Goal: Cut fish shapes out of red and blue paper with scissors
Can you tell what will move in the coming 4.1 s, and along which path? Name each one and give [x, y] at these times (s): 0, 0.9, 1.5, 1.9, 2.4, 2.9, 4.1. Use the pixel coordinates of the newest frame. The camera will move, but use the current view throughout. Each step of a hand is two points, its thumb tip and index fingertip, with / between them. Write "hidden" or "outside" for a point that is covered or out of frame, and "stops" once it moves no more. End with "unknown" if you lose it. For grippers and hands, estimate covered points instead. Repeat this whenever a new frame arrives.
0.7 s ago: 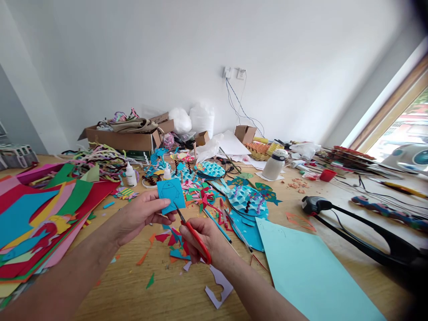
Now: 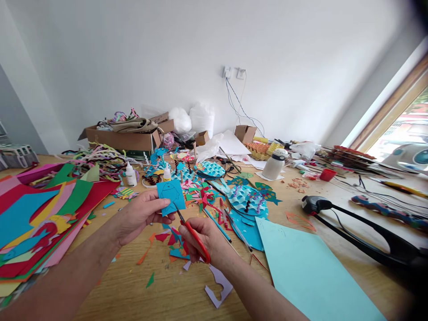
left hand: [175, 201]/[175, 203] [178, 198]/[175, 193] [174, 202]/[173, 195] [178, 204]/[176, 200] [179, 202]/[171, 205] [181, 203]/[172, 209] [179, 202]/[168, 208]
right hand: [176, 226]/[187, 244] [183, 221]/[181, 242] [183, 223]/[185, 244] [185, 221]/[183, 243] [178, 230]/[185, 244] [181, 223]/[181, 241] [182, 222]/[186, 243]

